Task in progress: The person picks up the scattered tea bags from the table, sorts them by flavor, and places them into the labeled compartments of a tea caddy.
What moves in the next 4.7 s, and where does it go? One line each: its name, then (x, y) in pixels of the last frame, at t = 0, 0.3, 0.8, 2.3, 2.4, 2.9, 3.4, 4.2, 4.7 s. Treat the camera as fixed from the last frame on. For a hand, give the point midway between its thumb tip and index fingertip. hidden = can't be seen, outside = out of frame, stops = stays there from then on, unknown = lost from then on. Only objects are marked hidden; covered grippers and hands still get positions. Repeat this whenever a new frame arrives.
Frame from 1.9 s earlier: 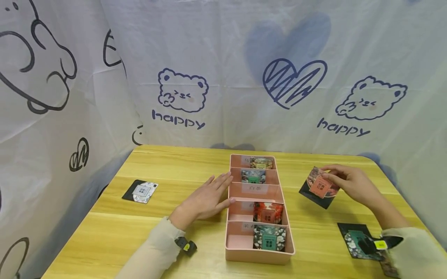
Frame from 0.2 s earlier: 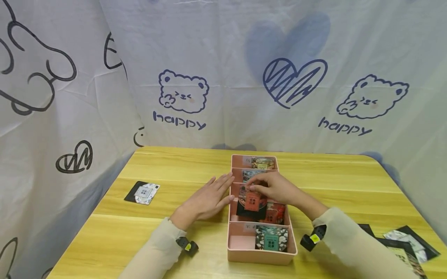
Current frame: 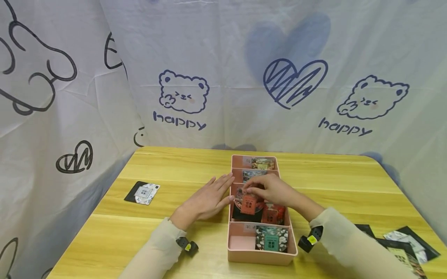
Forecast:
right hand: (242, 187) (241, 191) (240, 195) (255, 191) (259, 191) (275, 191) (296, 188) (331, 196) (347, 214)

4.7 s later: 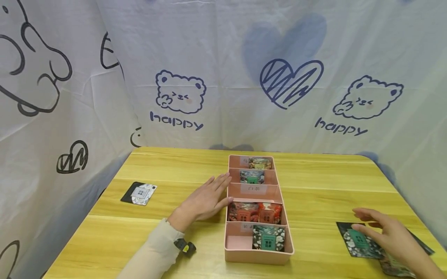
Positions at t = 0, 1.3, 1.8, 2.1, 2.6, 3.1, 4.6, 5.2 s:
green floral tea bag: (359, 240) (360, 240) (358, 238) (355, 236) (349, 231) (340, 223) (308, 200) (290, 205)
right hand: (343, 213) (350, 231) (349, 232) (348, 229) (344, 223) (339, 211) (307, 184) (287, 186)

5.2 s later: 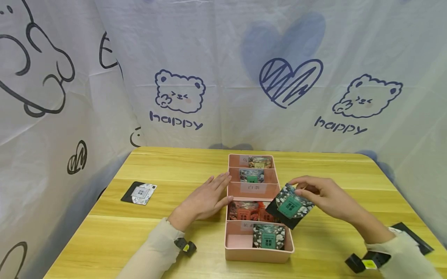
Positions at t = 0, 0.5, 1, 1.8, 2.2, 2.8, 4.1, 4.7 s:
green floral tea bag: (290, 206) (272, 211) (253, 219) (247, 231) (246, 233) (242, 236) stops
right hand: (287, 185) (269, 188) (247, 196) (236, 209) (236, 215) (235, 218) (274, 200) (305, 197)

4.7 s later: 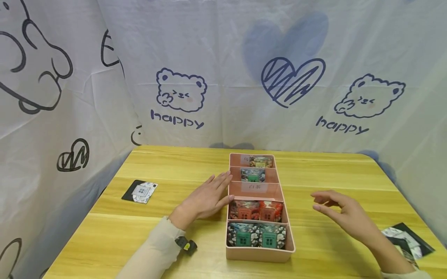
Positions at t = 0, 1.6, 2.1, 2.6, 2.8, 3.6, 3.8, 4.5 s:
yellow-labeled tea bag: (401, 251) (401, 251) (391, 251) (386, 251) (383, 248) (369, 237) (366, 232) (349, 212)

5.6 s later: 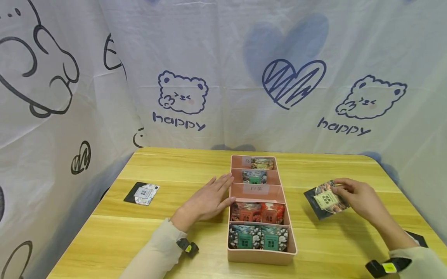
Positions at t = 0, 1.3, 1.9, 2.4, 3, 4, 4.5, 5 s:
yellow-labeled tea bag: (326, 199) (297, 174) (281, 166) (269, 160) (254, 154) (243, 162) stops
right hand: (324, 182) (288, 159) (272, 151) (260, 146) (248, 140) (237, 151) (237, 154) (245, 151)

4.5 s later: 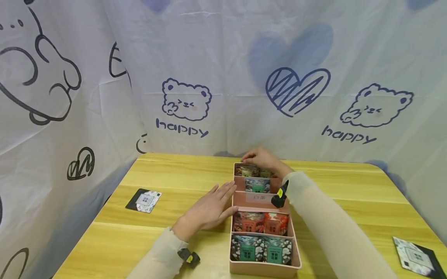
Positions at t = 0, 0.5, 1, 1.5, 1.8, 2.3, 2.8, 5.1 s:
right hand: (240, 160) (248, 158) (257, 158) (269, 163) (279, 167) (296, 176) (316, 186) (391, 228)

